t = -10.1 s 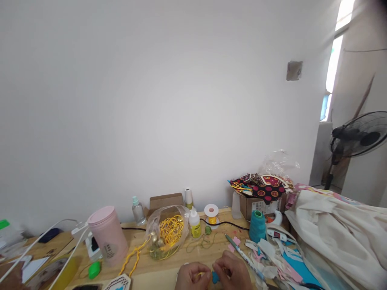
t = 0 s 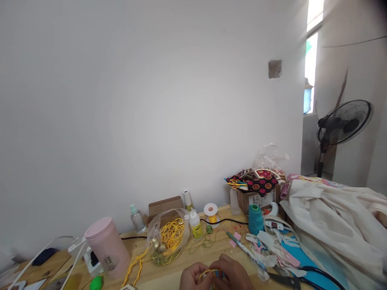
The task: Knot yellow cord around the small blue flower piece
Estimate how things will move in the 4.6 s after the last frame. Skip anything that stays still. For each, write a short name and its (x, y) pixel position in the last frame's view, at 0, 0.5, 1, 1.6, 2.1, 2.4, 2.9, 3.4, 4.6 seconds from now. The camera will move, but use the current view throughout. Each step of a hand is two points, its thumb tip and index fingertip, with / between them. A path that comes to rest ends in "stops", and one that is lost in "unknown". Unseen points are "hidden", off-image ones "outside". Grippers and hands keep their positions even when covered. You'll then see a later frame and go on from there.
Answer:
right hand: (214, 276)/(210, 274) (214, 272)/(212, 271) (218, 268)/(215, 273) (219, 261)/(217, 268) (219, 263)/(216, 269) (215, 268)/(216, 275) (217, 261)/(216, 268) (219, 261)/(216, 268) (216, 265)/(216, 273)

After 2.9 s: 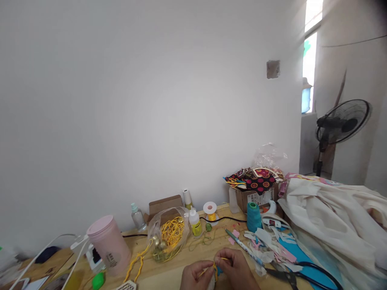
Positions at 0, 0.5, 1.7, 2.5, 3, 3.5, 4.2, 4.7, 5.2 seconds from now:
yellow cord: (215, 265) (215, 270) (213, 271) (215, 275) (214, 268) (219, 270) (216, 272) (212, 272) (213, 263)
left hand: (214, 266)/(217, 265) (215, 268)/(218, 268) (213, 268)/(215, 269) (214, 271)/(216, 272) (213, 266)/(213, 266) (220, 269)/(220, 274) (217, 271)/(218, 269) (210, 272)/(211, 275) (213, 265)/(215, 270)

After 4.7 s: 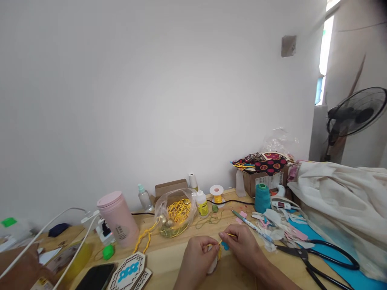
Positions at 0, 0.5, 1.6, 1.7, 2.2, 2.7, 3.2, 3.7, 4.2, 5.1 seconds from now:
yellow cord: (219, 245) (220, 236) (223, 238) (223, 239) (215, 232) (214, 235) (215, 235) (216, 236) (216, 237) (218, 239)
left hand: (217, 244)/(218, 248) (221, 238)/(223, 243) (221, 241)/(225, 244) (220, 241)/(223, 245) (219, 235)/(224, 246) (219, 238)/(223, 240) (217, 237)/(220, 234) (219, 238)/(221, 237) (220, 239)/(219, 236) (219, 239)/(215, 228)
right hand: (221, 231)/(225, 244) (220, 226)/(220, 241) (227, 233)/(222, 233) (227, 237)/(221, 233) (219, 240)/(213, 234) (219, 241)/(214, 239) (220, 243)/(212, 236) (220, 242)/(213, 237) (220, 244)/(213, 240) (223, 235)/(228, 243)

